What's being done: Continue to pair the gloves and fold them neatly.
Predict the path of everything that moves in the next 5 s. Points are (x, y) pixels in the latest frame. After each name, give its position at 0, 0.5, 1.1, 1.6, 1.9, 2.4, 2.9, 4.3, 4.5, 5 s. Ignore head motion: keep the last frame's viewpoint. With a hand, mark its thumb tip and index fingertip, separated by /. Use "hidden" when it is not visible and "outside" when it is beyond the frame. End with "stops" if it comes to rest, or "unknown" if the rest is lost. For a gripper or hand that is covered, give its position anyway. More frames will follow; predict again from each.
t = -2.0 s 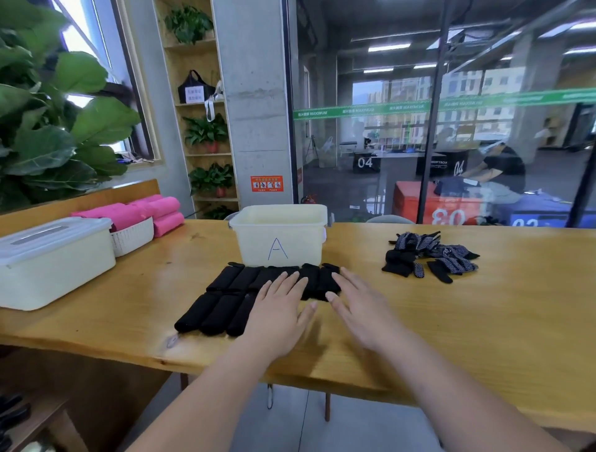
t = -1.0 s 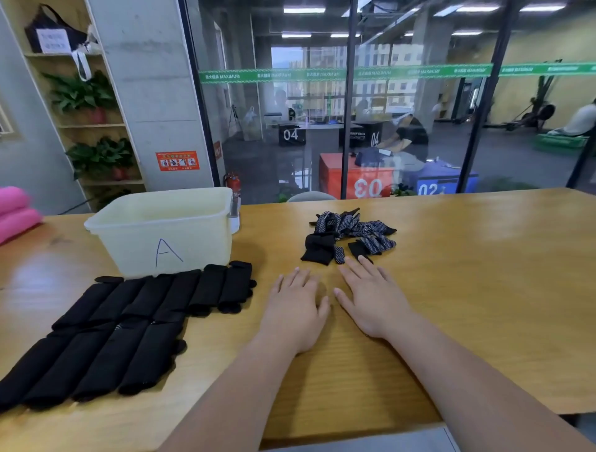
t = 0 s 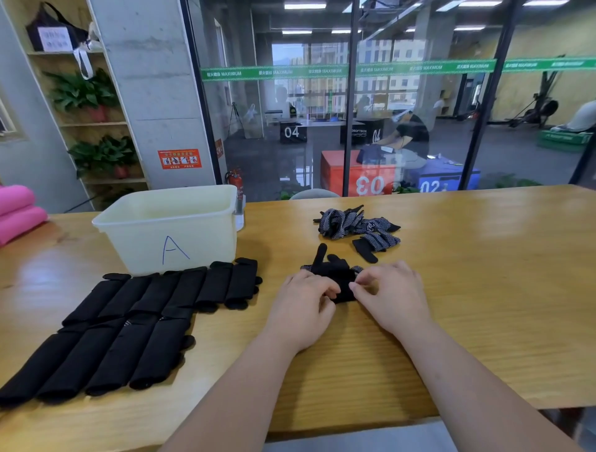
black dotted work glove: (336, 278) (338, 279) (380, 282) (349, 260) (360, 278) (358, 294) (379, 286) stops
black dotted work glove: (376, 243) (376, 243) (376, 243) (376, 243) (376, 243) (376, 243) (376, 243) (330, 271) (340, 274) (341, 310)
left hand: (325, 296)/(338, 289) (315, 287)/(323, 278) (309, 281)/(314, 270) (310, 283)/(314, 274) (313, 284)/(316, 276) (317, 287)/(321, 280) (322, 287)/(322, 279) (325, 269)/(321, 277) (315, 238)/(321, 254) (318, 299)/(326, 290)
right hand: (352, 284)/(358, 287) (357, 279)/(361, 281) (372, 243)/(356, 215) (359, 281)/(346, 265) (358, 299)/(350, 283) (354, 302)/(349, 276) (361, 270)/(369, 259) (372, 286)/(358, 285) stops

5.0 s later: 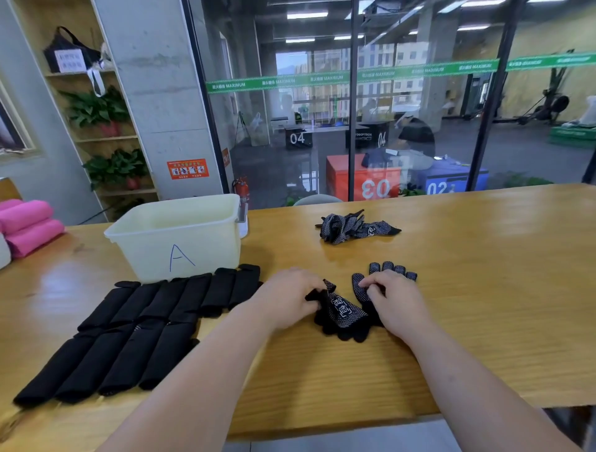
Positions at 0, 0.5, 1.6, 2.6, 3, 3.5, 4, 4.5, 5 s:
black dotted work glove: (341, 313) (309, 220) (306, 250) stops
black dotted work glove: (378, 228) (378, 228) (371, 228) (335, 267) (342, 273) (301, 276) (301, 296) (303, 306) (303, 340)
left hand: (317, 303)/(326, 294) (301, 194)/(298, 192) (333, 275)/(321, 256) (339, 284)/(335, 271) (326, 274)/(331, 263) (305, 228)/(306, 234) (320, 311)/(317, 308) (323, 303)/(310, 281) (334, 275)/(322, 253)
right hand: (373, 285)/(360, 286) (374, 284)/(361, 285) (377, 240)/(379, 233) (354, 275)/(344, 261) (361, 299)/(354, 296) (359, 297)/(352, 302) (363, 294)/(355, 299) (356, 300)/(355, 293) (357, 295)/(354, 291)

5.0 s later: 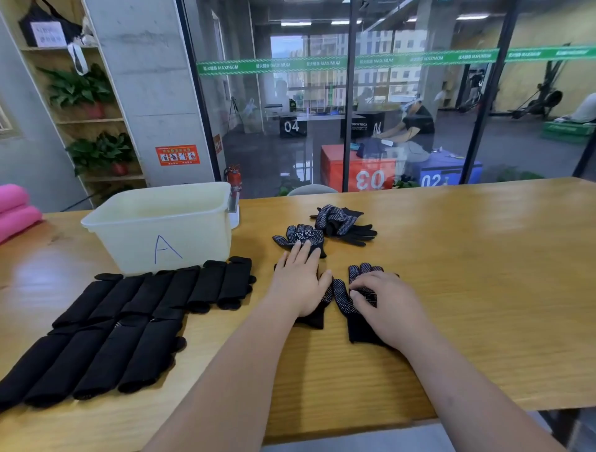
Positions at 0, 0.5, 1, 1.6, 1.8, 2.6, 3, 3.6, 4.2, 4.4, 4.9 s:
black dotted work glove: (315, 306) (315, 306) (315, 306) (315, 306) (315, 306) (295, 325) (290, 314) (333, 322) (347, 293) (358, 270) (361, 266)
left hand: (329, 269)/(317, 245) (323, 295)/(311, 270) (317, 311)/(304, 282) (316, 302)/(296, 275) (294, 286)/(292, 266) (314, 322)/(311, 322) (308, 310)/(308, 310) (319, 296)/(319, 294) (301, 295)/(301, 276) (326, 309)/(314, 283) (338, 319)/(319, 285)
right hand: (353, 291)/(350, 287) (344, 299)/(351, 271) (336, 301)/(351, 273) (341, 303)/(353, 275) (372, 290)/(361, 273) (357, 320)/(353, 316) (350, 318)/(346, 305) (337, 328)/(346, 324) (371, 263)/(372, 259) (372, 223)/(367, 215) (365, 217)/(358, 210)

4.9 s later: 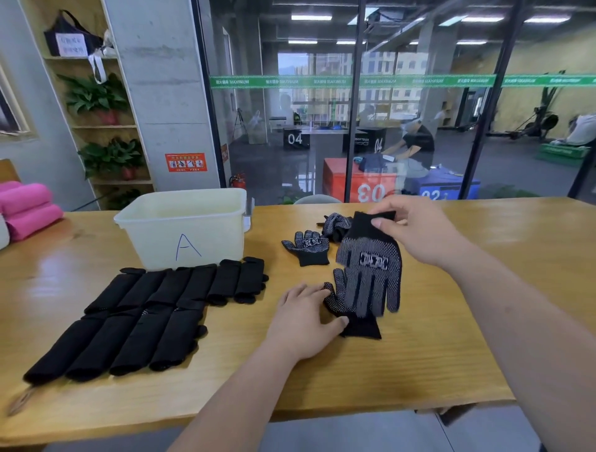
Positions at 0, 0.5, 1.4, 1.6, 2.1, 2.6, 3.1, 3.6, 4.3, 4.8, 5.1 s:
black dotted work glove: (356, 319) (356, 319) (356, 319) (356, 319) (356, 319) (356, 319) (356, 319) (356, 319) (356, 319) (344, 309) (344, 306)
black dotted work glove: (371, 263) (351, 290) (354, 295) (355, 294) (356, 293) (355, 292) (341, 298) stops
left hand: (346, 314)/(328, 285) (340, 319)/(324, 274) (348, 323)/(319, 265) (349, 324)/(320, 267) (341, 306)/(334, 285) (343, 311)/(334, 281) (346, 316)/(324, 281) (318, 296)/(314, 272) (325, 300)/(315, 283) (330, 311)/(332, 297) (323, 308)/(329, 302)
right hand: (373, 222)/(367, 216) (358, 308)/(349, 303) (369, 322)/(359, 318) (365, 320)/(356, 318) (359, 320)/(355, 324) (359, 322)/(354, 326) (338, 294)/(345, 275) (318, 282)/(331, 261) (351, 300)/(353, 278) (348, 318)/(351, 316) (341, 333)/(344, 322)

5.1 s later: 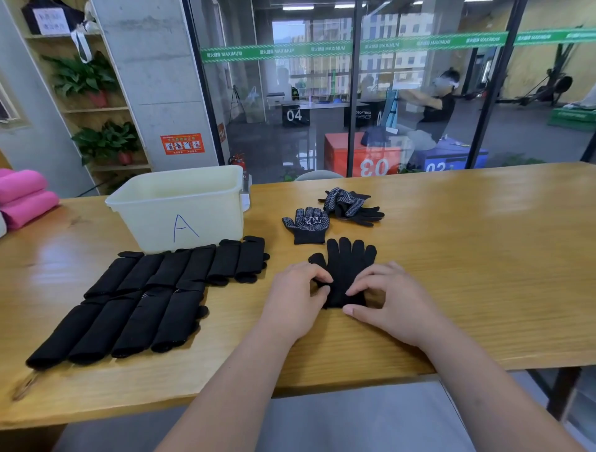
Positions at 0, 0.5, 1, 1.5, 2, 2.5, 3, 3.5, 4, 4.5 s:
left hand: (326, 285)/(332, 278) (333, 295)/(339, 276) (330, 281)/(329, 275) (332, 285)/(334, 280) (337, 287)/(336, 277) (332, 280)/(336, 268) (329, 281)/(331, 269) (341, 289)/(332, 272) (330, 274)/(330, 267) (333, 277)/(334, 268)
right hand: (345, 308)/(349, 297) (355, 287)/(354, 286) (360, 283)/(361, 277) (361, 285)/(361, 281) (358, 287)/(361, 283) (362, 282)/(359, 273) (363, 281)/(362, 264) (361, 288)/(354, 275) (365, 278)/(360, 257) (368, 271)/(369, 263)

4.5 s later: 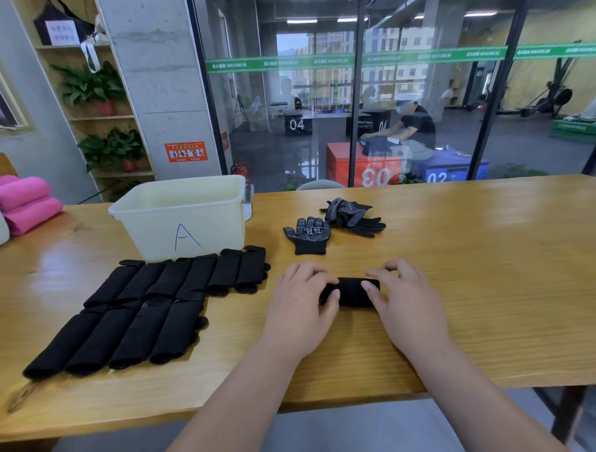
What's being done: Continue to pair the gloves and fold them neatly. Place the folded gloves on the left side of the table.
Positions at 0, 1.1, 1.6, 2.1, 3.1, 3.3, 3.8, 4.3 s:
black dotted work glove: (352, 293) (340, 301) (338, 304) (266, 324) (203, 329) (212, 323) stops
black dotted work glove: (352, 291) (340, 299) (338, 302) (266, 322) (202, 327) (212, 321) stops
left hand: (334, 289)/(335, 280) (320, 287)/(321, 273) (305, 290)/(308, 273) (233, 315)/(237, 291) (183, 318)/(184, 289) (200, 307)/(199, 277) (297, 283)/(290, 261) (333, 264)/(322, 245)
right hand: (369, 284)/(371, 275) (344, 303)/(336, 273) (339, 309)/(333, 281) (262, 326)/(263, 290) (199, 321)/(210, 281) (227, 306)/(235, 270) (313, 282)/(319, 256) (345, 262)/(353, 246)

